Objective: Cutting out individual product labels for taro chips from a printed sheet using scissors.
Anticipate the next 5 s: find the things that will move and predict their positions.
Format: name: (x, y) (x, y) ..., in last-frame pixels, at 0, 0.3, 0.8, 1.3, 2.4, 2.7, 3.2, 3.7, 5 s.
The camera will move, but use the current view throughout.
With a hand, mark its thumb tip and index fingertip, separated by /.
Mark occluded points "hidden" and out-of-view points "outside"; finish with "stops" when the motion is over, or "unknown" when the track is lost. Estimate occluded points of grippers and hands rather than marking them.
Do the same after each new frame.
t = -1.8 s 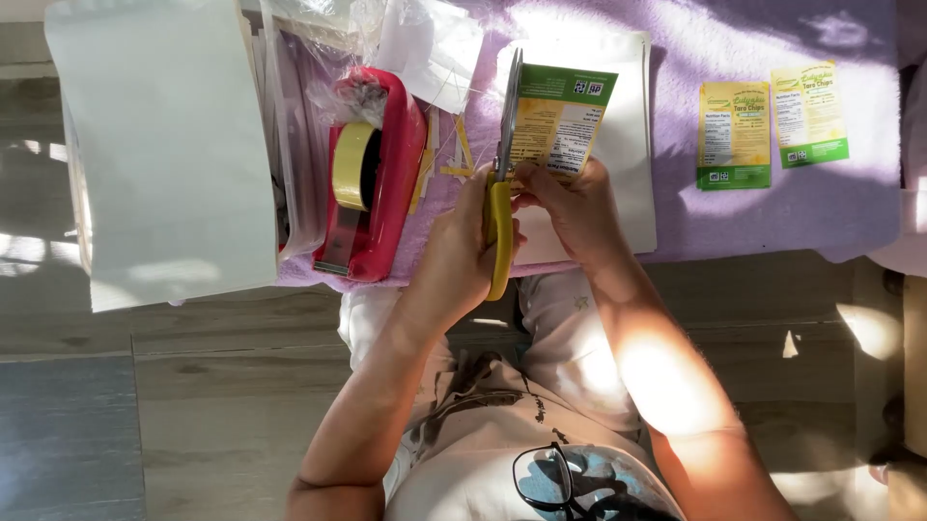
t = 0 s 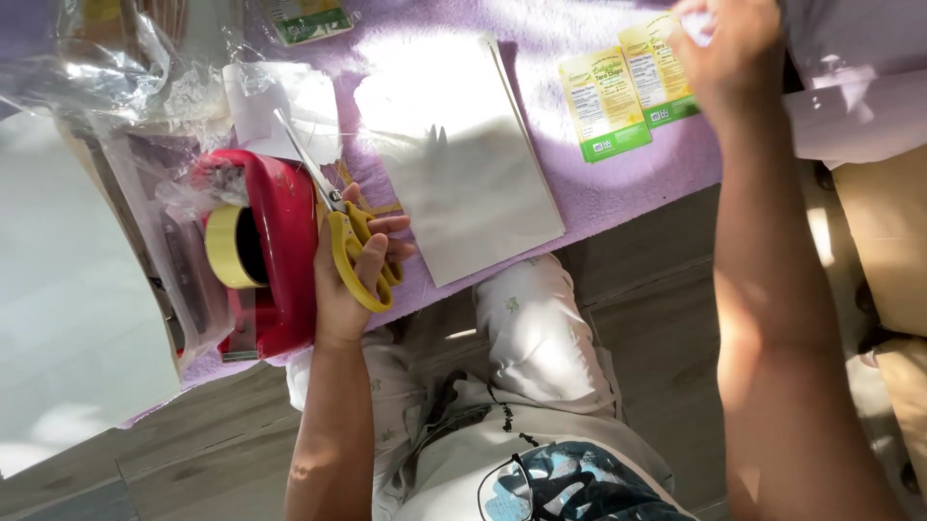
yellow-handled scissors: (336, 211) (336, 208) (336, 210) (342, 173) (407, 223) (405, 223) (406, 221) (408, 220) (395, 222)
yellow-green taro chips label: (605, 103) (605, 103) (619, 74) (434, 123) (462, 85) (466, 85) (467, 90) (467, 94) (453, 106)
left hand: (376, 234)/(354, 188) (376, 233)/(356, 189) (374, 234)/(356, 190) (393, 206)/(336, 159) (421, 275)/(382, 197) (422, 275)/(383, 198) (420, 275)/(386, 202) (420, 279)/(392, 204) (420, 274)/(391, 209)
right hand: (683, 32)/(692, 47) (595, 147)/(644, 100) (614, 119)/(627, 100) (422, 184)/(442, 157) (415, 142)/(421, 143) (416, 143)/(421, 143) (414, 144)/(419, 144) (414, 142)/(417, 138) (414, 168)/(420, 153)

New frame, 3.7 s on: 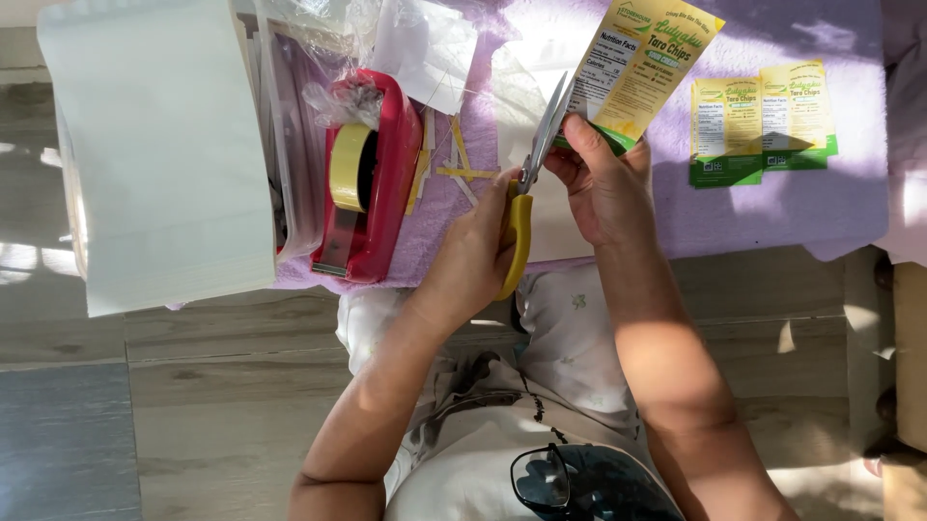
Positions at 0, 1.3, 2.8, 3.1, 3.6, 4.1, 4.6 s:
yellow-handled scissors: (523, 188) (517, 184) (514, 179) (512, 179) (509, 177) (506, 189) (506, 180)
yellow-green taro chips label: (639, 78) (604, 89) (585, 104) (577, 105) (570, 112) (577, 110) (567, 116)
left hand: (513, 248)/(515, 168) (523, 242)/(518, 171) (531, 231)/(503, 155) (526, 233)/(497, 152) (521, 227)/(501, 150) (510, 244)/(491, 162) (508, 238)/(497, 151)
right hand: (571, 111)/(572, 109) (546, 139)/(554, 126) (526, 153)/(533, 148) (522, 154)/(529, 150) (514, 161)/(524, 156) (518, 156)/(525, 158) (511, 163)/(515, 166)

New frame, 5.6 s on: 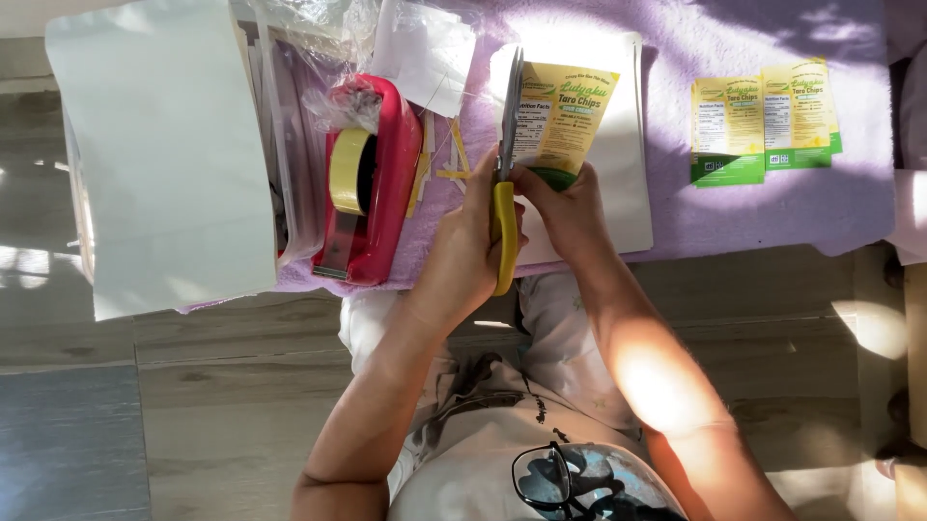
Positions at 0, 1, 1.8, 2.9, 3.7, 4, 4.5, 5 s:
yellow-handled scissors: (504, 177) (473, 116) (527, 185) (521, 186) (515, 181) (514, 181) (510, 173) (483, 169)
yellow-green taro chips label: (559, 120) (623, 100) (628, 88) (625, 90) (606, 100) (605, 102) (590, 110) (643, 96)
left hand: (518, 227)/(493, 148) (514, 152)/(491, 88) (522, 240)/(507, 154) (512, 245)/(509, 163) (527, 225)/(506, 156) (530, 224)/(506, 154) (529, 222)/(501, 149) (511, 212)/(475, 155)
right hand: (501, 167)/(505, 169) (565, 136)/(570, 130) (568, 103)/(562, 121) (562, 102)/(562, 105) (542, 120)/(543, 113) (543, 125)/(544, 112) (528, 133)/(537, 126) (584, 126)/(600, 104)

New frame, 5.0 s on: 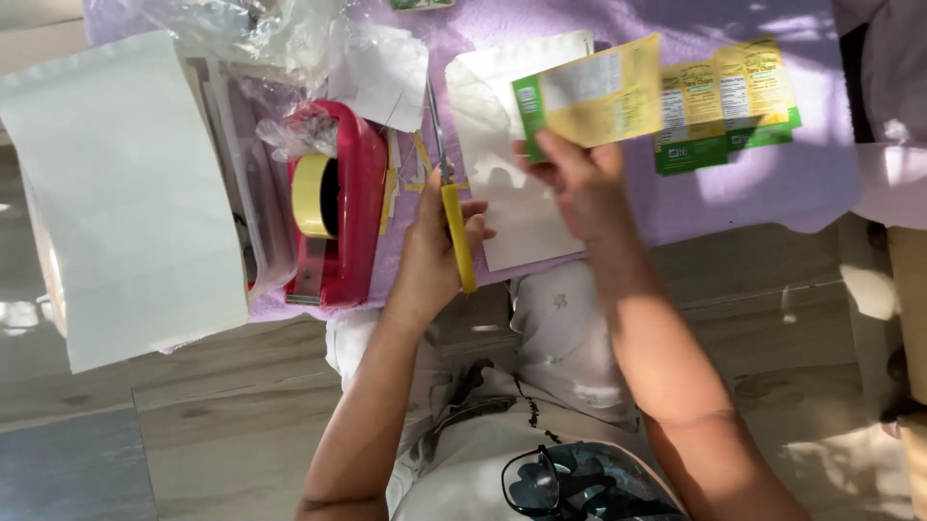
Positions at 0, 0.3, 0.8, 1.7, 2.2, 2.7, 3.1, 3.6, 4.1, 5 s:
yellow-handled scissors: (448, 181) (438, 181) (433, 181) (437, 182) (437, 178) (436, 178) (439, 179) (436, 179) (422, 158) (477, 212)
yellow-green taro chips label: (591, 97) (756, 58) (767, 55) (764, 93) stops
yellow-green taro chips label: (690, 116) (690, 116) (690, 116) (690, 116) (690, 116) (730, 75) (773, 51) (669, 79) (534, 125) (552, 100)
left hand: (480, 221)/(440, 168) (470, 214)/(444, 170) (468, 212)/(450, 175) (472, 213)/(454, 174) (471, 209)/(454, 184) (470, 210)/(447, 165) (473, 210)/(455, 176) (472, 215)/(435, 167) (466, 198)/(413, 139) (499, 260)/(460, 185)
right hand: (542, 129)/(557, 106) (685, 93)/(706, 70) (698, 87)/(715, 100) (811, 125)/(848, 111) (676, 157)/(729, 108) (734, 118)/(743, 113) (747, 109)/(765, 115) (654, 135)/(670, 131) (523, 193)/(535, 172) (502, 112)/(510, 110)

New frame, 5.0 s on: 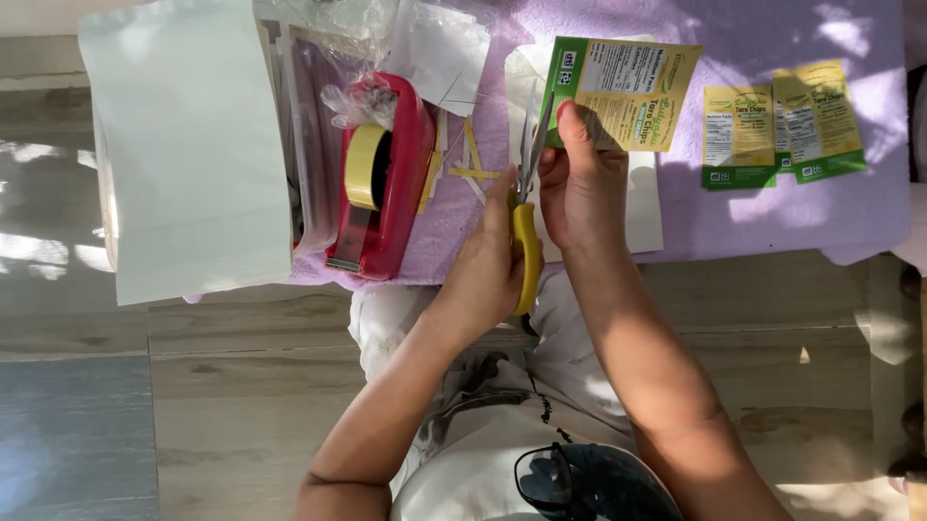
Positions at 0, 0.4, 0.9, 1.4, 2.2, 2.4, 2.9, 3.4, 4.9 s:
yellow-handled scissors: (523, 200) (525, 194) (524, 194) (521, 195) (522, 193) (520, 193) (519, 189) (517, 184) (536, 174)
yellow-green taro chips label: (620, 94) (624, 96) (628, 97) (625, 99) (627, 100) (626, 101) (609, 106) (604, 109) (631, 114)
left hand: (538, 250)/(510, 171) (536, 245)/(512, 166) (531, 244)/(509, 169) (530, 243)/(509, 168) (525, 241)/(511, 171) (528, 239)/(514, 173) (533, 237)/(513, 169) (531, 236)/(512, 162) (556, 221)/(527, 149)
right hand: (564, 102)/(571, 101) (559, 99)/(573, 133) (561, 107)/(566, 115) (562, 114)/(563, 119) (561, 113)/(570, 114) (562, 110)/(572, 111) (550, 108)/(560, 100) (541, 118)/(553, 106) (569, 123)/(580, 110)

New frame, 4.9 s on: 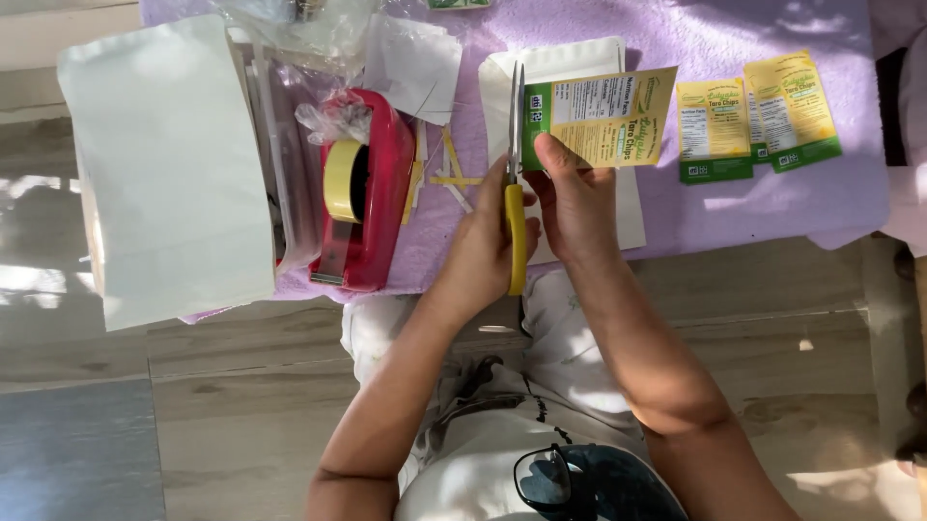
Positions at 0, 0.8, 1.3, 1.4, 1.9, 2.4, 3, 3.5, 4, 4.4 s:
yellow-handled scissors: (513, 181) (500, 181) (449, 177) (447, 179) (444, 178) (442, 177) (466, 153) (485, 178) (500, 206) (501, 205)
yellow-green taro chips label: (597, 119) (593, 116) (865, 68) (851, 81) (800, 108) stops
yellow-green taro chips label: (714, 130) (714, 130) (714, 130) (714, 130) (714, 130) (722, 126) (590, 109) (583, 98) (600, 82) (602, 82)
left hand: (535, 226)/(503, 157) (522, 219)/(491, 163) (484, 207)/(466, 161) (480, 208)/(462, 161) (479, 205)/(461, 160) (476, 207)/(456, 159) (508, 194)/(469, 143) (511, 220)/(478, 154) (510, 248)/(489, 170) (510, 246)/(490, 170)
right hand: (541, 130)/(551, 117) (540, 130)/(553, 119) (843, 115)/(860, 79) (849, 116)/(857, 84) (721, 156)/(765, 128) (734, 152)/(758, 137) (595, 146)/(618, 128) (536, 135)/(549, 124) (547, 126)/(558, 118) (548, 127)/(558, 117)

